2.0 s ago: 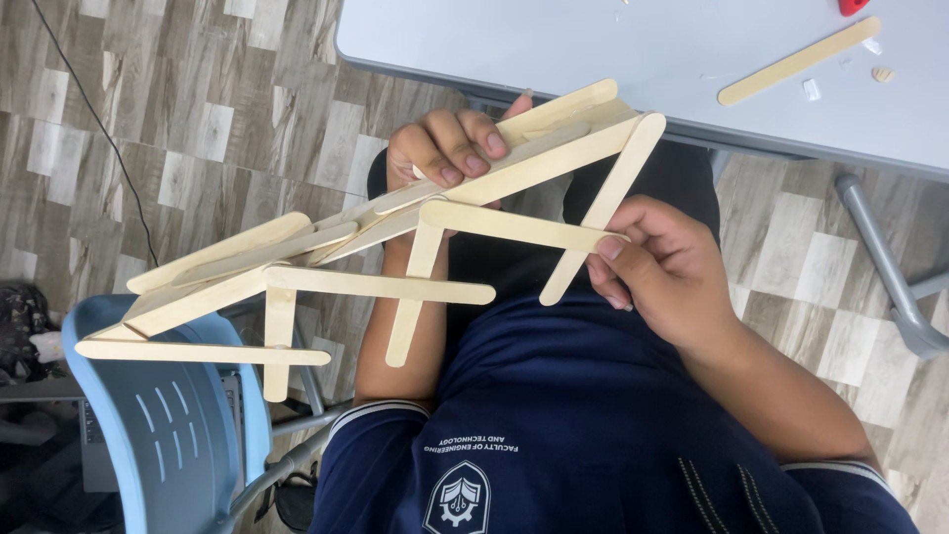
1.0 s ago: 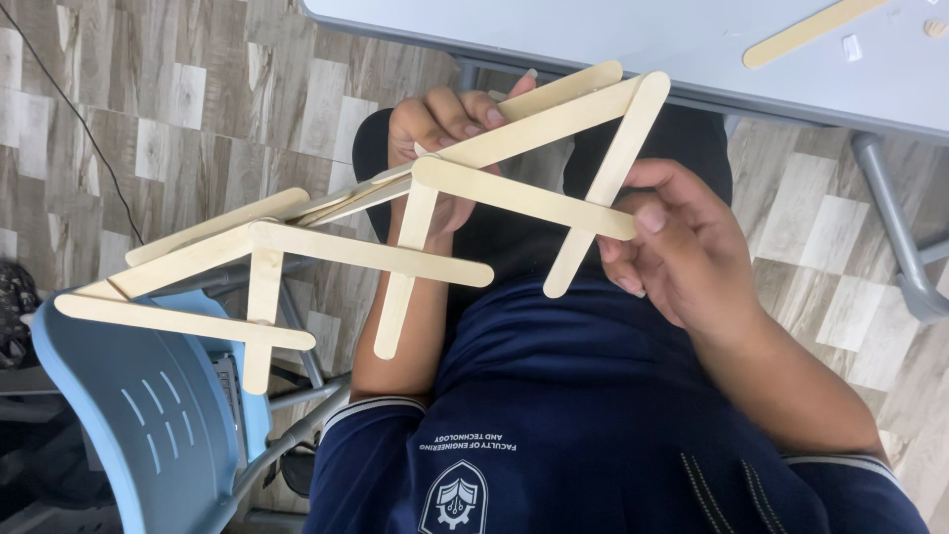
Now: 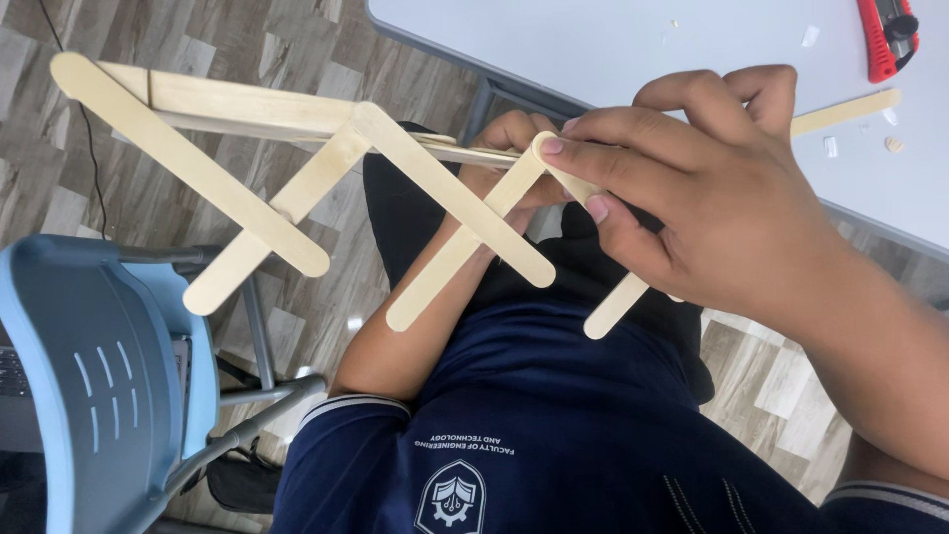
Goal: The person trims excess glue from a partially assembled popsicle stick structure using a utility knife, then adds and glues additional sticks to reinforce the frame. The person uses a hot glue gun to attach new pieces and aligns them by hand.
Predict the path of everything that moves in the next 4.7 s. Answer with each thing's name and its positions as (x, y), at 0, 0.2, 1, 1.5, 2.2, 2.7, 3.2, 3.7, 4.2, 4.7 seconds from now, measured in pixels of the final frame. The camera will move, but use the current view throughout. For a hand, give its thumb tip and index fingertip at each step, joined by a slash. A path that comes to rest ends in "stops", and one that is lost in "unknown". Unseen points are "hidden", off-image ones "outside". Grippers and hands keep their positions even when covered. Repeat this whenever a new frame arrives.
popsicle stick frame structure: (452, 153) (460, 139) (519, 150) (520, 159) (600, 99) (658, 72) (637, 72) (635, 81) (636, 85) (639, 88)
left hand: (564, 188)/(537, 166) (568, 208)/(545, 175) (575, 243)/(565, 204) (527, 182)/(558, 191) (634, 174)/(638, 93) (501, 111)/(541, 129) (570, 157)/(578, 169) (567, 152)/(575, 167) (571, 152)/(580, 172) (575, 155)/(581, 174)
right hand: (590, 196)/(559, 153) (621, 156)/(605, 119) (587, 191)/(576, 202) (579, 188)/(572, 199) (660, 99)/(634, 103) (681, 32)/(668, 43) (658, 38)/(647, 48) (655, 46)/(649, 62) (654, 42)/(655, 53) (656, 47)/(666, 58)

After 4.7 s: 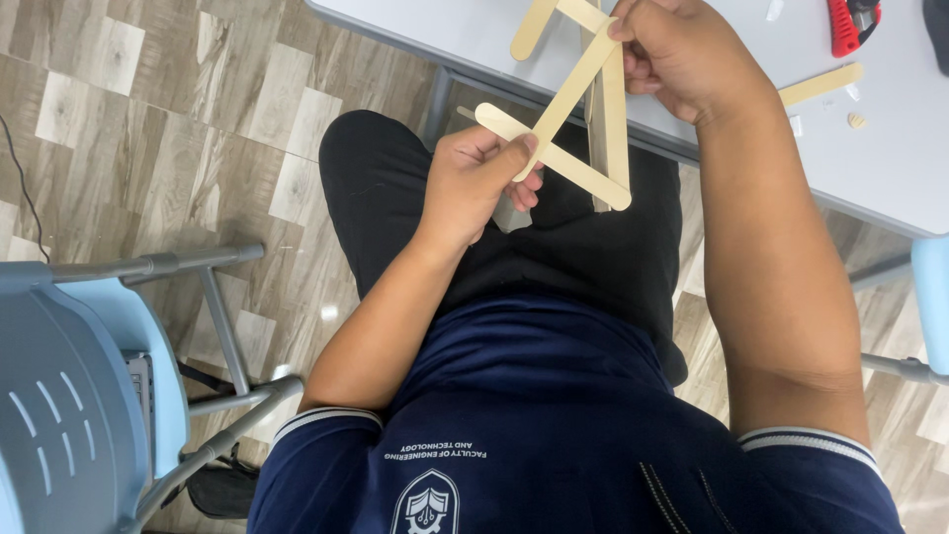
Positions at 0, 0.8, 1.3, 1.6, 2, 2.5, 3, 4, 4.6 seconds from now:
popsicle stick frame structure: (589, 62) (589, 65) (619, 83) (606, 64) (602, 59) (600, 55) (602, 52) (592, 50) (590, 46)
left hand: (528, 138)/(537, 157) (531, 144)/(538, 157) (556, 208)/(554, 198) (567, 205)/(561, 198) (575, 206)/(571, 196) (578, 192)/(577, 201) (580, 185)/(575, 204) (581, 183)/(574, 205) (571, 186)/(566, 206)
right hand: (603, 18)/(614, 30) (602, 17)/(606, 32) (645, 60)/(642, 69) (640, 68)/(636, 85) (631, 70)/(620, 80) (627, 66)/(624, 77) (643, 61)/(634, 79) (613, 63)/(614, 81) (614, 60)/(611, 73)

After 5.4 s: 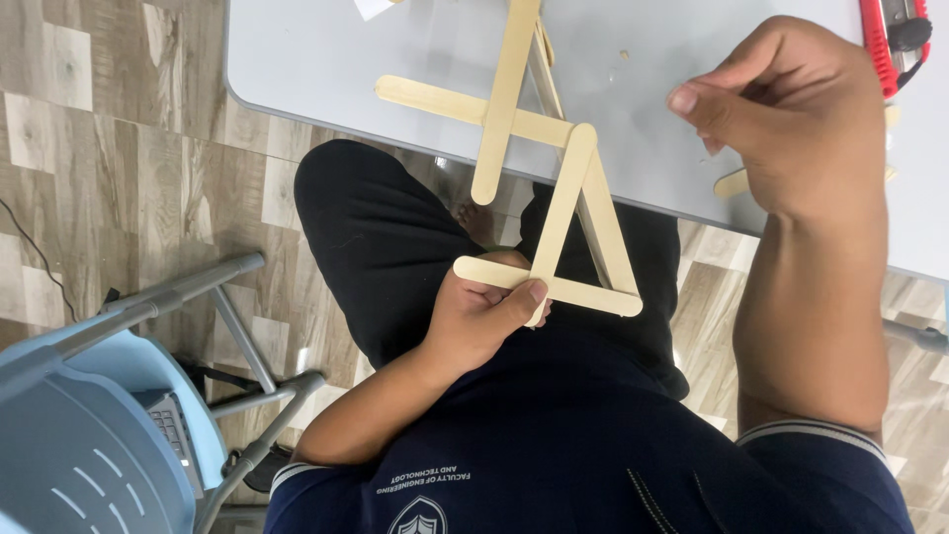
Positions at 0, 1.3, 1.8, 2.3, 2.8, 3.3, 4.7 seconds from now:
right hand: (682, 79)/(702, 92) (670, 133)/(667, 129) (669, 126)/(648, 137) (673, 108)/(640, 126) (660, 126)/(624, 144) (655, 124)/(615, 123) (590, 135)/(580, 136)

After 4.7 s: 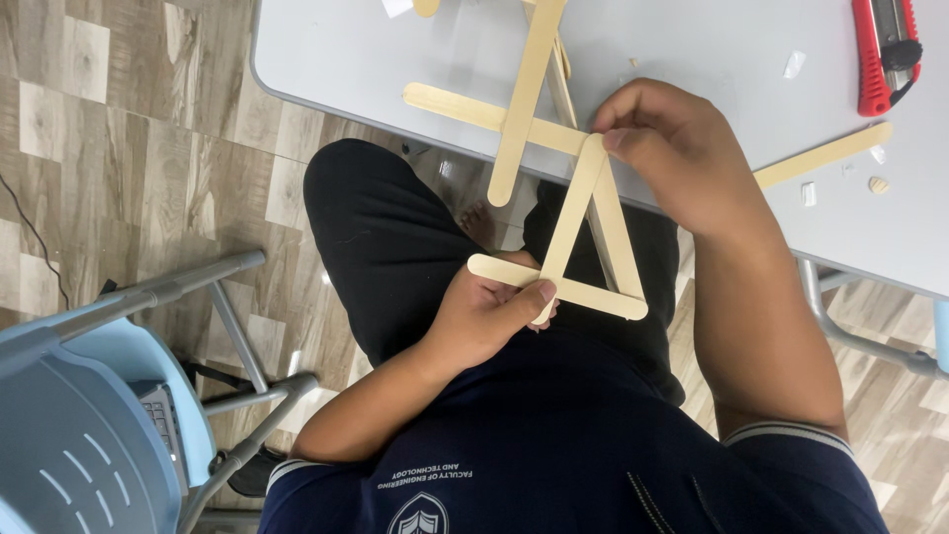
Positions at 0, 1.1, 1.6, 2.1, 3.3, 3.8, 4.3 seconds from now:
popsicle stick frame structure: (568, 139) (563, 139) (546, 118) (563, 132) (537, 140) (522, 97) outside
left hand: (550, 288)/(549, 303) (549, 289)/(544, 307) (558, 287)/(546, 309) (559, 287)/(557, 304) (534, 292)/(535, 292) (546, 262)/(540, 258) (549, 107)/(557, 112)
right hand: (612, 138)/(601, 139) (635, 132)/(630, 138) (551, 139)/(590, 173) (637, 84)/(642, 72) unknown

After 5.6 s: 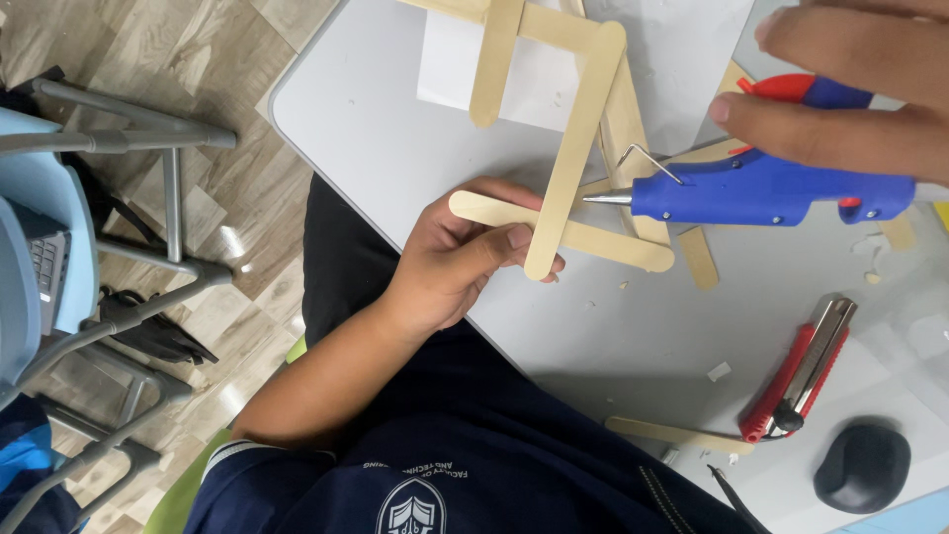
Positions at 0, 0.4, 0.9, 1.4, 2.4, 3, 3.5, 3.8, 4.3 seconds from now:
popsicle stick frame structure: (593, 89) (597, 42) (600, 32) (593, 44) (601, 41) (595, 45) (582, 82) (571, 87) (547, 72)
blue hot glue gun: (778, 181) (753, 184) (740, 182) (740, 190) (753, 188) (758, 193) (740, 204) (725, 214) (702, 223)
left hand: (520, 237)/(541, 206) (522, 195)/(542, 163) (521, 194)/(537, 160) (520, 199)/(528, 160) (531, 212)/(531, 151) (520, 233)/(524, 167) (522, 238)/(518, 166) (552, 246)/(550, 188) (550, 241)/(555, 189)
right hand: (821, 139)/(719, 119) (806, 150)/(695, 112) (785, 113)/(712, 97) (744, 132)/(706, 117) (747, 143)/(718, 98) (724, 134)/(712, 99) (701, 190)/(690, 131) (700, 214)/(688, 146) (700, 247)/(685, 169)

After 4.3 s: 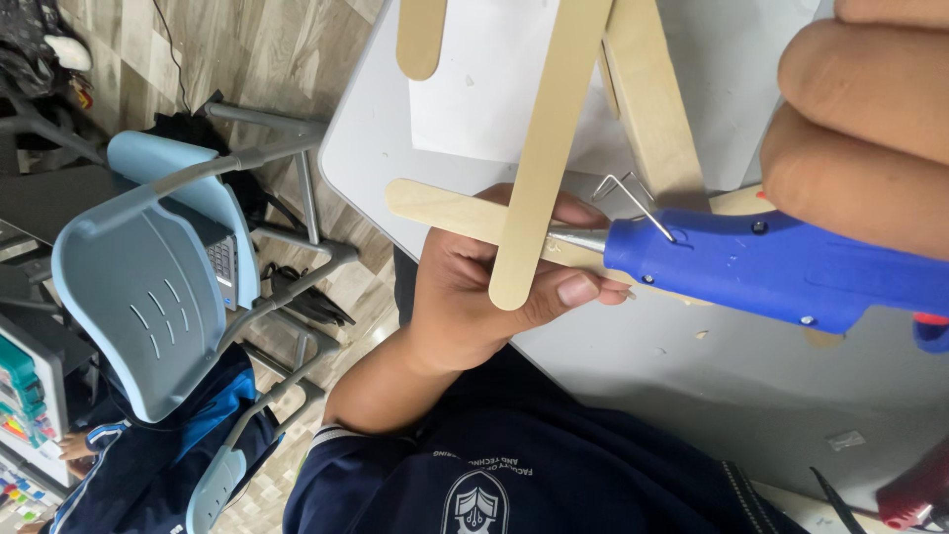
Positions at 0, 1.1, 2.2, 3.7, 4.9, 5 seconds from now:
popsicle stick frame structure: (571, 82) (579, 77) (611, 32) (602, 87) (596, 100) (598, 100)
blue hot glue gun: (808, 264) (839, 313) outside stops
left hand: (585, 287)/(588, 227) (583, 304)/(586, 240) (544, 220)/(595, 208) (572, 247)/(582, 257) (565, 247)/(563, 264) (566, 247)/(560, 264)
right hand: (819, 281)/(797, 173) (767, 205)/(727, 139) outside (672, 309)/(674, 293) (658, 309)/(663, 298) (656, 311)/(661, 298)

